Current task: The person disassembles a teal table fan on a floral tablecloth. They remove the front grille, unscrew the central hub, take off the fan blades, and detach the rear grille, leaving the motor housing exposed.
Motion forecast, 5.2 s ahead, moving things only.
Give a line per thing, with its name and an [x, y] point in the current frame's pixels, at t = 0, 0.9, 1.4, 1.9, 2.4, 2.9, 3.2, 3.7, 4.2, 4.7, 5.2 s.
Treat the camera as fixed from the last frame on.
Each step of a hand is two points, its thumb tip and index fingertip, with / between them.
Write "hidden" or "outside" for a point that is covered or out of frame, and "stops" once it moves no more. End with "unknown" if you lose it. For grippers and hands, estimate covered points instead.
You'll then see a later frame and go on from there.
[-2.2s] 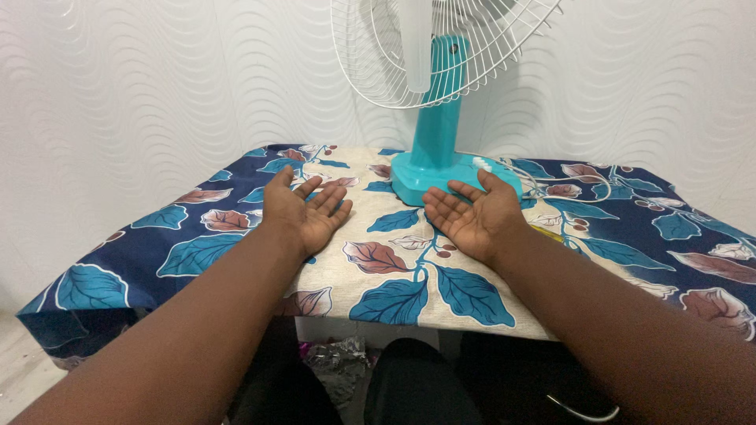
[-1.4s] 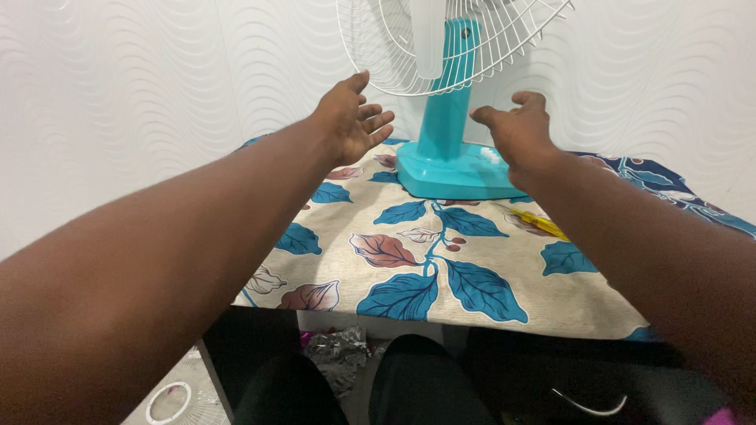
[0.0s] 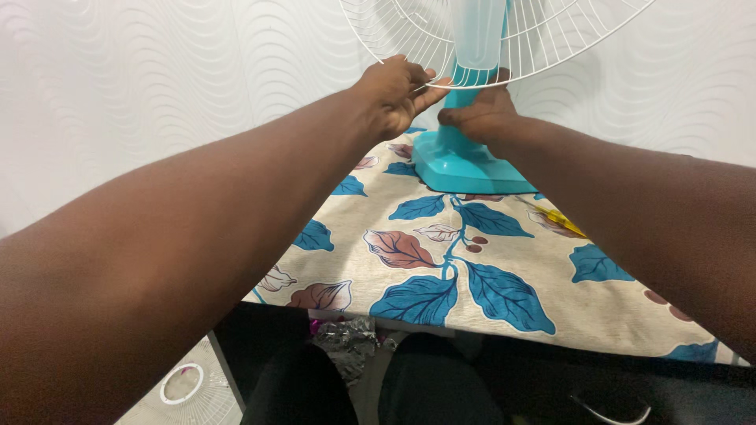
teal table fan: [475, 71] [460, 98] [453, 112] [460, 120] [448, 112] [443, 112] [443, 113] [483, 121] [487, 121] [494, 120] [494, 120]
translucent fan blades: [477, 26] [364, 55] [361, 76] [372, 88] [353, 82] [341, 79] stops
white hub cap: hidden hidden [359, 53] [376, 70] [364, 63] [350, 61] stops
left hand: [424, 73]/[420, 71] [478, 119]/[490, 126] [473, 146]/[495, 149] [445, 146]/[452, 173] [359, 143]/[318, 119] [356, 154]/[315, 129] [356, 157]/[314, 128] [349, 158]/[318, 122] [343, 155]/[309, 122] [345, 143]/[301, 128] [342, 143]/[299, 124]
right hand: [441, 118]/[484, 84] [491, 125]/[485, 93] [494, 148]/[488, 107] [511, 160]/[500, 125] [482, 147]/[489, 100] [519, 103]/[519, 66] [475, 68]/[483, 44] [391, 123]/[407, 61] [398, 139]/[411, 67] [399, 141]/[408, 73] [405, 117]/[434, 45]

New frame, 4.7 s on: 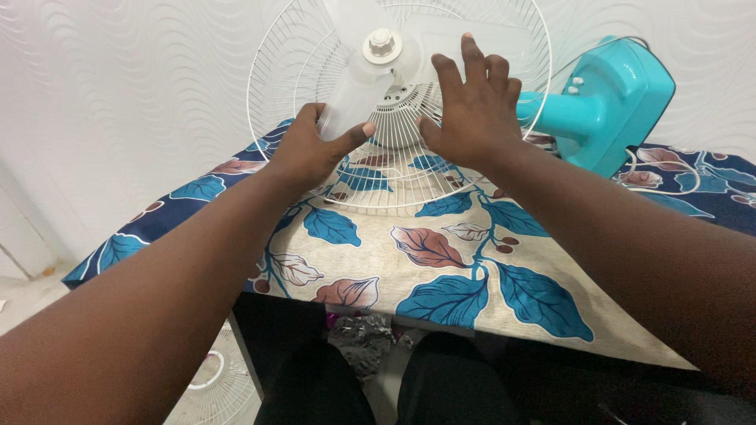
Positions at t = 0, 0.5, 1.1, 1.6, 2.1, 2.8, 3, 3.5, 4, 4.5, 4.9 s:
translucent fan blades: [378, 66] [379, 64] [384, 63] [385, 64] [379, 66] [401, 65] [399, 64] [405, 63] [407, 63] [414, 62] [407, 61]
left hand: [373, 129]/[326, 114] [370, 130]/[324, 110] [379, 132]/[336, 107] [382, 134]/[339, 110] [378, 141]/[337, 115] [390, 53]/[373, 30] [393, 51]/[372, 33] [408, 36]/[367, 43] [404, 35]/[374, 39] [406, 41]/[376, 39] [401, 44]/[364, 42]
right hand: [427, 128]/[440, 56] [434, 103]/[469, 26] [439, 109]/[470, 32] [441, 107]/[471, 34] [430, 95]/[449, 16] [429, 95]/[452, 22] [428, 95]/[451, 23] [434, 92]/[450, 24] [444, 80]/[450, 25] [449, 88]/[450, 22] [440, 89]/[449, 18]

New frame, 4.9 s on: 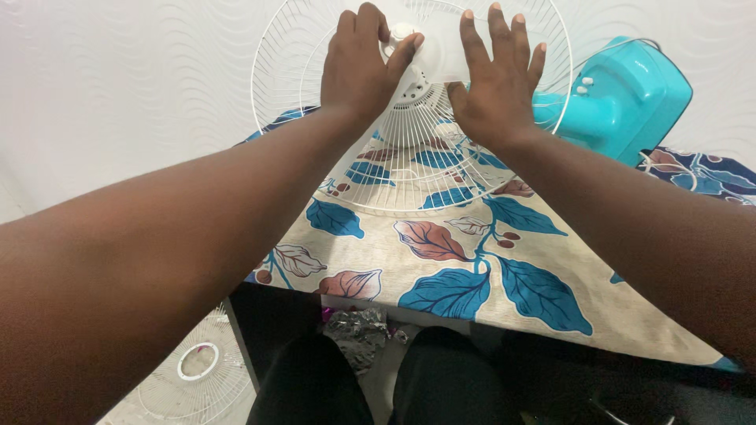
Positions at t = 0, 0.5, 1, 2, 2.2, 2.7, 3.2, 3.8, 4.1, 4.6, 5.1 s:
translucent fan blades: [423, 59] [410, 59] [404, 60] [394, 64] stops
left hand: [419, 41]/[382, 38] [403, 74]/[387, 35] [380, 85]/[365, 58] stops
right hand: [454, 90]/[469, 17] [447, 97]/[473, 19] [432, 83]/[442, 35] [401, 51]/[408, 25] [404, 52]/[409, 24] [400, 52]/[418, 26] [396, 54]/[407, 32] [404, 61]/[408, 32] [392, 57]/[421, 34] [406, 59]/[412, 32] [419, 56]/[412, 28]

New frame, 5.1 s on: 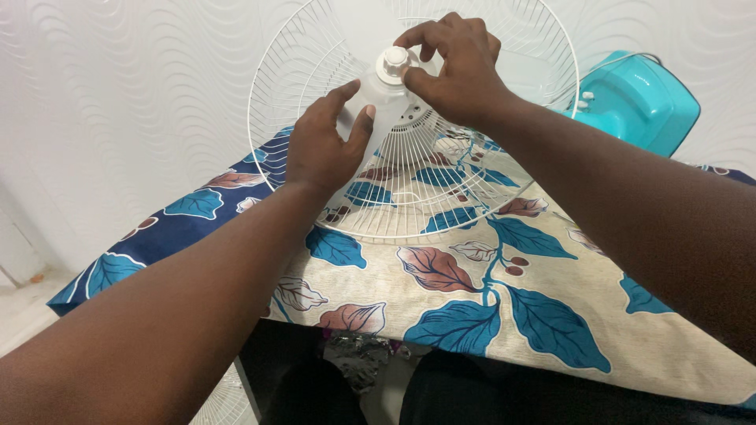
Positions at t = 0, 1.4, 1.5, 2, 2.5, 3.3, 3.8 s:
white hub cap: [396, 63] [397, 61] [397, 62] [398, 61] [397, 60] [399, 59] [409, 77]
right hand: [411, 79]/[403, 51] [399, 93]/[415, 47] [400, 94]/[414, 44] [399, 94]/[415, 45] [398, 94]/[421, 45] [398, 84]/[418, 51] [414, 91]/[436, 75]

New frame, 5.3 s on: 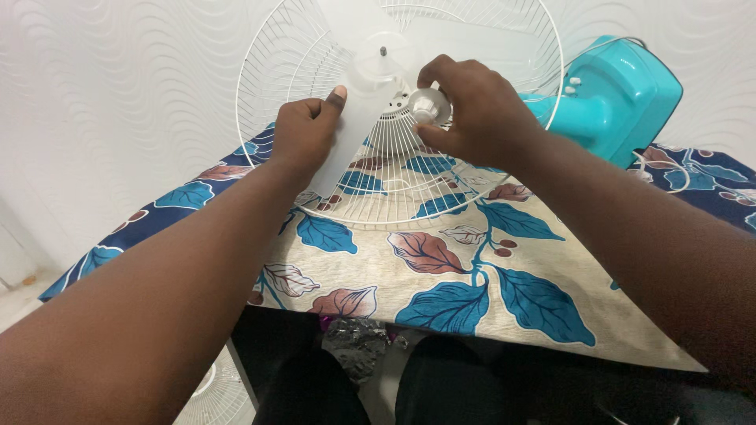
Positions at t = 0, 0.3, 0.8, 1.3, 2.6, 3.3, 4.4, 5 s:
translucent fan blades: [383, 59] [381, 57] [383, 57] [386, 58] [385, 56] [386, 47] [385, 52] [379, 33]
white hub cap: [429, 107] [433, 123] [439, 141] [442, 144] [442, 146] stops
left hand: [344, 90]/[341, 133] [342, 89]/[341, 132] [343, 87]/[332, 134] [335, 102]/[326, 148] [325, 98]/[334, 128] [317, 89]/[331, 120] [322, 93]/[334, 121] [312, 86]/[329, 110]
right hand: [422, 130]/[426, 86] [428, 150]/[425, 109] [432, 164]/[435, 133] [433, 165]/[436, 139] [437, 163]/[437, 138] [437, 165]/[437, 139] stops

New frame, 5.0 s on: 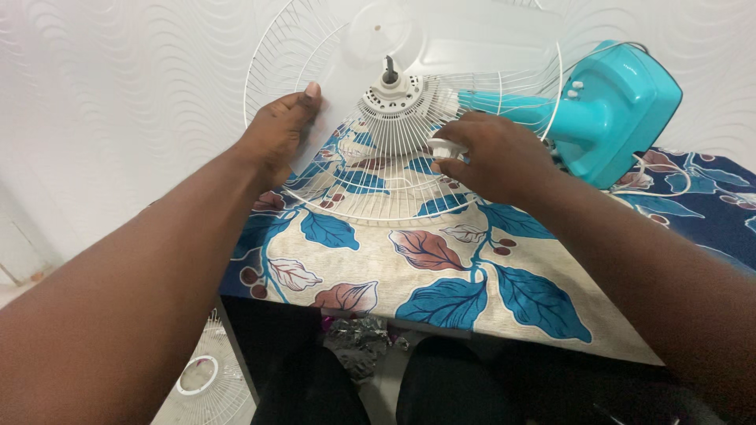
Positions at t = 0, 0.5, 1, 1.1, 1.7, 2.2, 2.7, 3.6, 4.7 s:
translucent fan blades: [380, 33] [390, 45] [385, 42] [383, 41] [391, 80] stops
white hub cap: [445, 148] [444, 141] [465, 104] [489, 91] [472, 110] [487, 102] [571, 108] [686, 183] [717, 212]
left hand: [314, 85]/[331, 109] [321, 87]/[331, 117] [321, 90]/[331, 119] [322, 90]/[330, 121] [364, 114]/[352, 78] [471, 91]/[462, 90] [560, 100]/[558, 106] [658, 178]/[649, 185] [695, 226]/[677, 205]
right hand: [437, 168]/[441, 139] [436, 161]/[444, 133] [454, 127]/[472, 89] [473, 111]/[503, 76] [463, 121]/[465, 106] [479, 123]/[485, 100] [578, 126]/[587, 112] [687, 195]/[698, 182] [714, 224]/[744, 209]

